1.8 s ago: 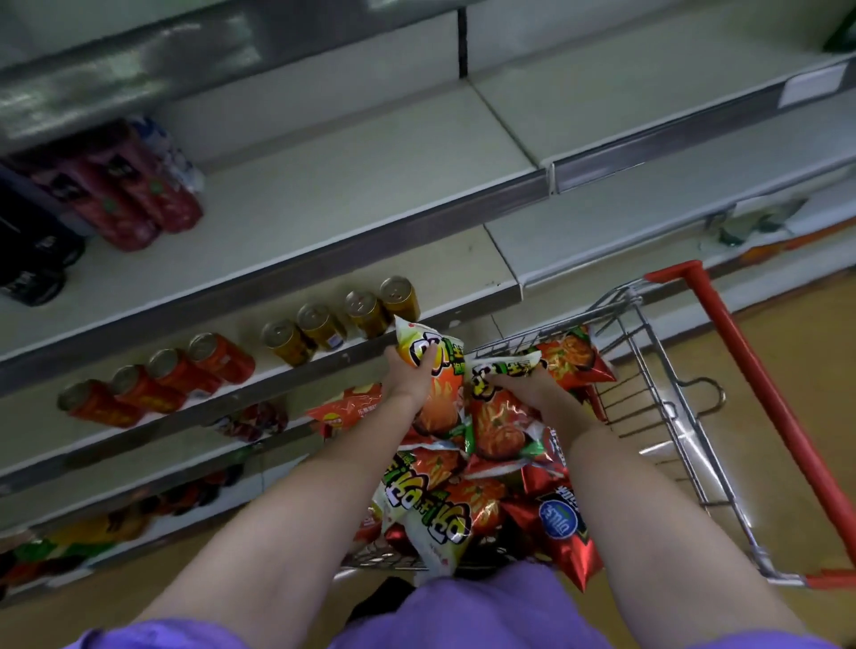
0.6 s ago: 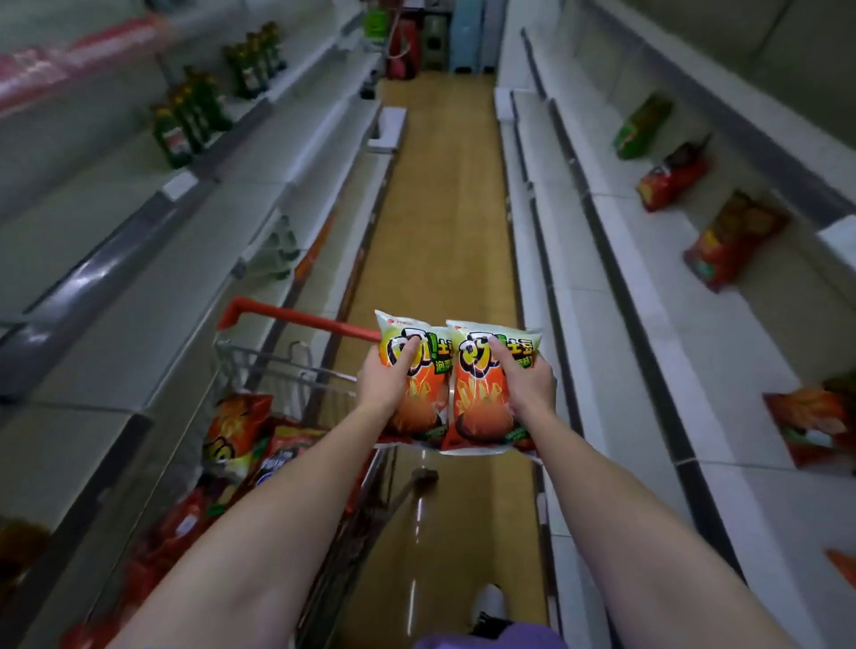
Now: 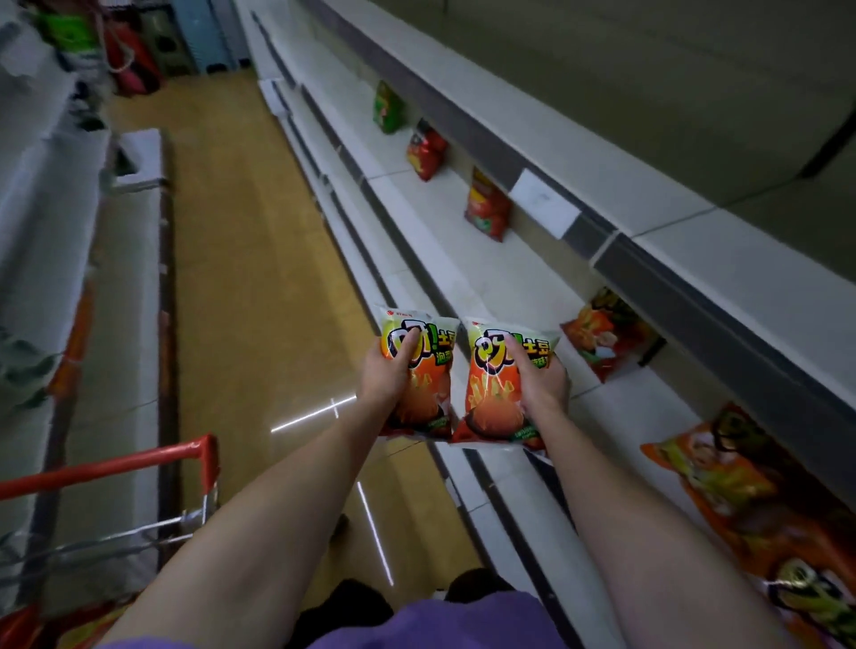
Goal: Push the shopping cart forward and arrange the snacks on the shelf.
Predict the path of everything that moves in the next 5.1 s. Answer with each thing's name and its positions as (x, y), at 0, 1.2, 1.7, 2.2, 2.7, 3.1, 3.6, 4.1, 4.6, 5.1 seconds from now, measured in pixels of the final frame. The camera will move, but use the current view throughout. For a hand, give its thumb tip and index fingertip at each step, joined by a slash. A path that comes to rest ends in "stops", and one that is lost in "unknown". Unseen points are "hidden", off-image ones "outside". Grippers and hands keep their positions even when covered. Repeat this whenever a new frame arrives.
orange and white potato snack bag: (419, 375) (520, 333) (511, 311) (507, 267) (519, 281) (544, 266) stops
orange and white potato snack bag: (506, 384) (579, 386) (567, 367) (573, 343) (571, 345) (580, 343) (571, 338) (571, 339) (577, 336) (577, 336)
left hand: (416, 330)/(404, 345) (548, 300)/(528, 308) (540, 286)/(527, 295) (531, 246)/(519, 246) (524, 296)/(535, 271) (551, 278)/(547, 256) (539, 273)/(535, 260) (544, 331)/(536, 323) (489, 322)/(490, 328) (352, 351)/(352, 358)
right hand: (510, 331)/(521, 354) (609, 335)/(647, 377) (594, 313)/(629, 363) (585, 300)/(617, 329) (556, 322)/(599, 345) (562, 319)/(607, 349) (567, 323)/(613, 355) (581, 350)/(589, 356) (519, 332)/(521, 349) (388, 334)/(396, 349)

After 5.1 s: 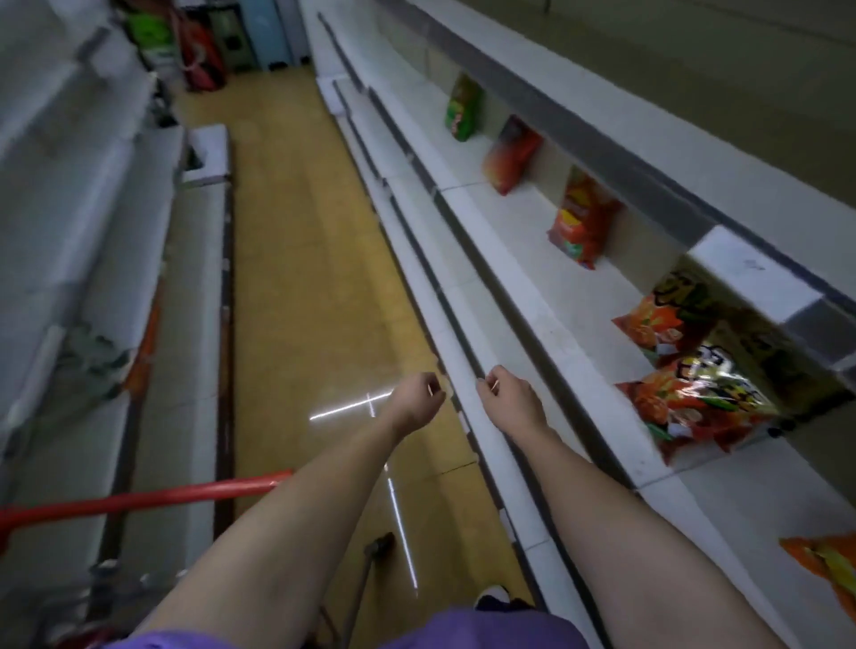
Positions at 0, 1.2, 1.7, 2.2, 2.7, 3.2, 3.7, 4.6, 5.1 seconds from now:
orange and white potato snack bag: hidden outside outside outside outside outside outside (72, 641) (254, 471)
orange and white potato snack bag: hidden outside outside outside outside outside outside (201, 555) (324, 429)
left hand: (439, 392)/(438, 400) outside outside outside outside outside outside outside (209, 425)/(202, 455)
right hand: (482, 380)/(490, 396) outside outside outside outside outside outside (158, 516)/(204, 509) (311, 375)/(333, 391)

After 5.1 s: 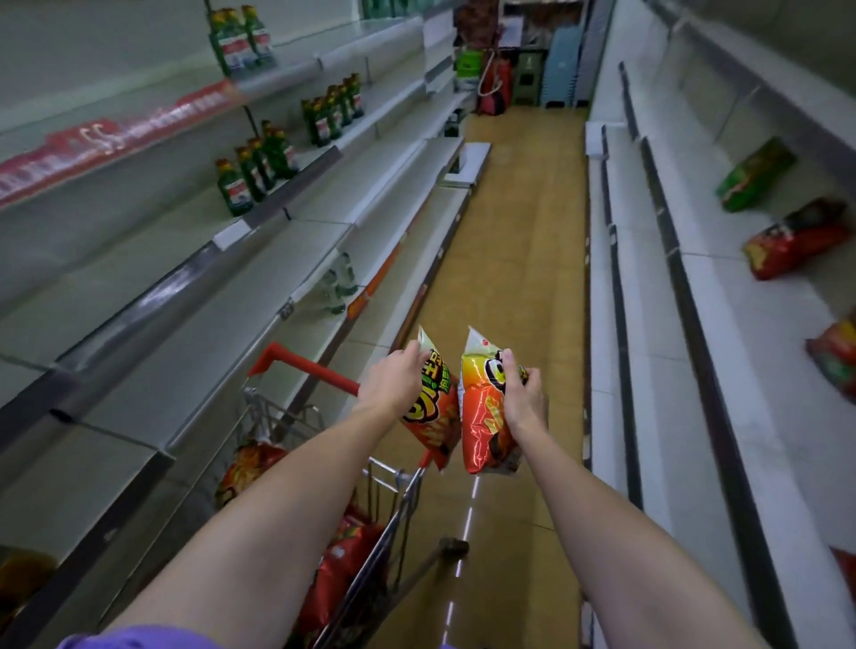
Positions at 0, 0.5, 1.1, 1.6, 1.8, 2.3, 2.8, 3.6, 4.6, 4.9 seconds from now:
orange and white potato snack bag: (433, 399) (541, 387) (674, 359) (760, 346) (774, 360) (803, 372) outside outside outside outside
orange and white potato snack bag: (488, 403) (592, 409) (716, 414) (805, 413) (804, 426) (809, 448) outside outside outside outside
left hand: (426, 348)/(411, 366) (546, 342)/(535, 348) (701, 329)/(682, 324) (786, 313)/(754, 317) (789, 330)/(757, 336) (809, 352)/(801, 342) outside (834, 420)/(843, 399) (820, 418)/(829, 424) (836, 415)/outside
right hand: (509, 351)/(513, 375) (623, 354)/(618, 383) (769, 357)/(773, 397) (854, 368)/outside (851, 384)/outside (813, 378)/outside outside (854, 472)/outside (826, 456)/outside (846, 459)/outside

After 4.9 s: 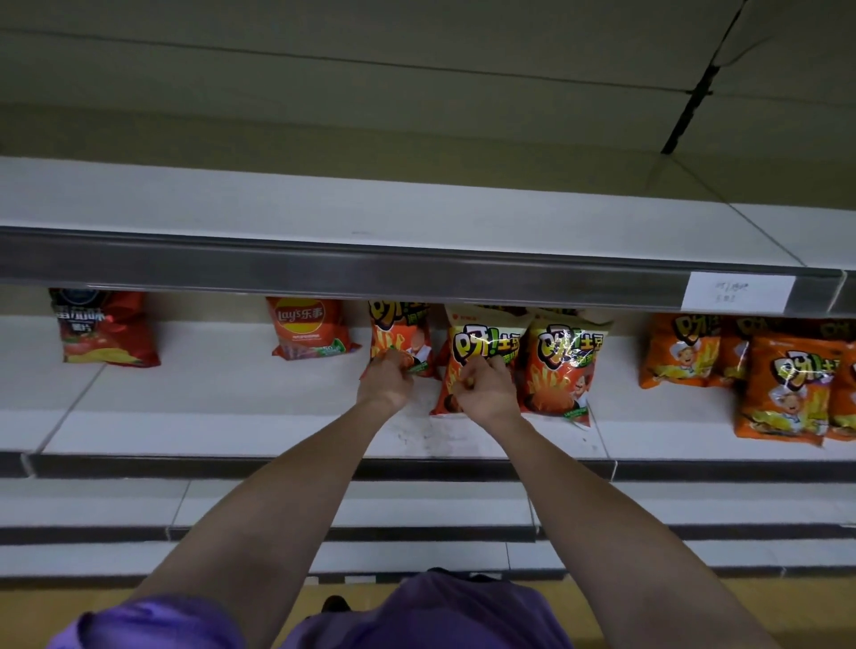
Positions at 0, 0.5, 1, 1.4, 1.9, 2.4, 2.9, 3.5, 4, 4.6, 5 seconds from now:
left hand: (403, 374)/(407, 362) (404, 383)/(407, 358) (387, 398)/(388, 391) (417, 407)/(415, 399) (331, 585)/(334, 572) outside outside outside unknown
right hand: (458, 386)/(462, 379) (455, 386)/(457, 390) (444, 381)/(445, 388) (444, 403)/(449, 410) (369, 509)/(379, 515) outside outside outside outside unknown

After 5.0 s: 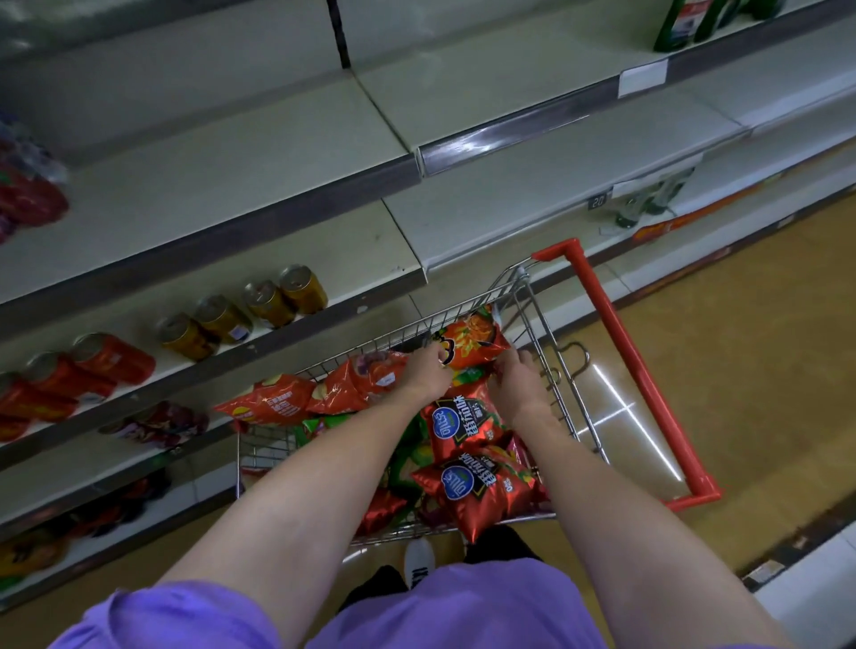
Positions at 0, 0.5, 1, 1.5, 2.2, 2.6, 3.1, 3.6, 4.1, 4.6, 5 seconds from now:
orange and white potato snack bag: (469, 341) (469, 340) (467, 347) (461, 373) (531, 422) (626, 471) (854, 619) outside outside outside outside
left hand: (444, 369)/(444, 362) (460, 360)/(456, 347) (448, 362)/(448, 356) (432, 398)/(432, 350) (494, 405)/(512, 391) (694, 488)/(678, 455) outside outside outside outside outside
right hand: (493, 374)/(495, 360) (486, 361)/(495, 339) (489, 360)/(495, 352) (485, 374)/(480, 381) (531, 446)/(573, 406) (613, 491)/(671, 469) outside outside outside outside outside

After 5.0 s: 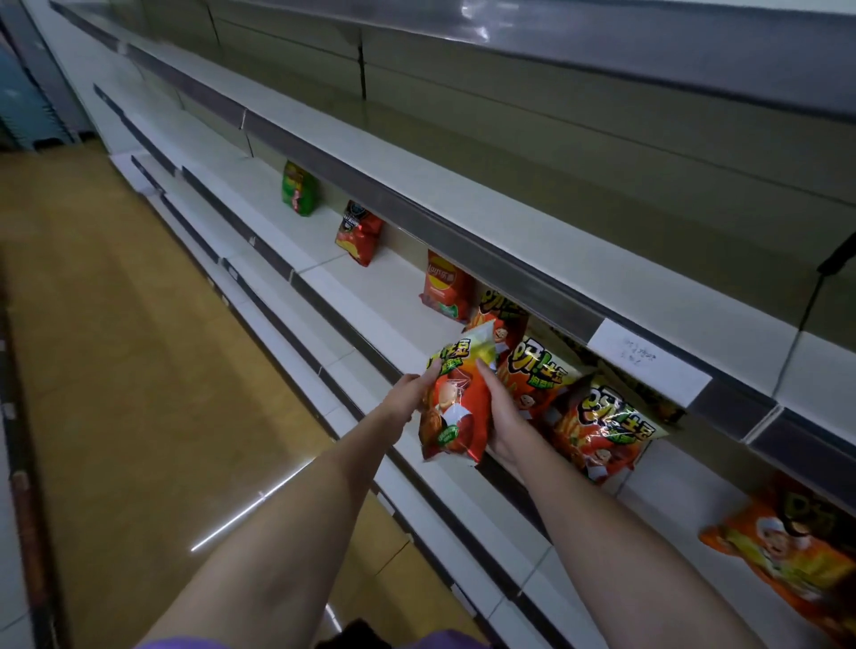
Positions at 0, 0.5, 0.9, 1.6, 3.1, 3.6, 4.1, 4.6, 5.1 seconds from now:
orange and white potato snack bag: (536, 375) (536, 375) (536, 375) (536, 375) (531, 386) (529, 392) (529, 392) (531, 396) (529, 380)
orange and white potato snack bag: (459, 395) (451, 366) (458, 352) (474, 342) (465, 348) stops
left hand: (440, 360)/(445, 386) (446, 330)/(432, 347) (446, 311)/(447, 315) (453, 339)/(463, 314) (507, 390)/(518, 378) (565, 404)/(575, 405) (579, 439)/(586, 409) (513, 395)/(505, 369) (514, 406)/(521, 367)
right hand: (465, 361)/(453, 380) (458, 329)/(464, 353) (468, 323)/(496, 344) (478, 349)/(495, 356) (540, 402)/(556, 403) (633, 455)/(647, 469) (617, 447)/(639, 449) (544, 410)/(561, 400) (529, 400)/(550, 377)

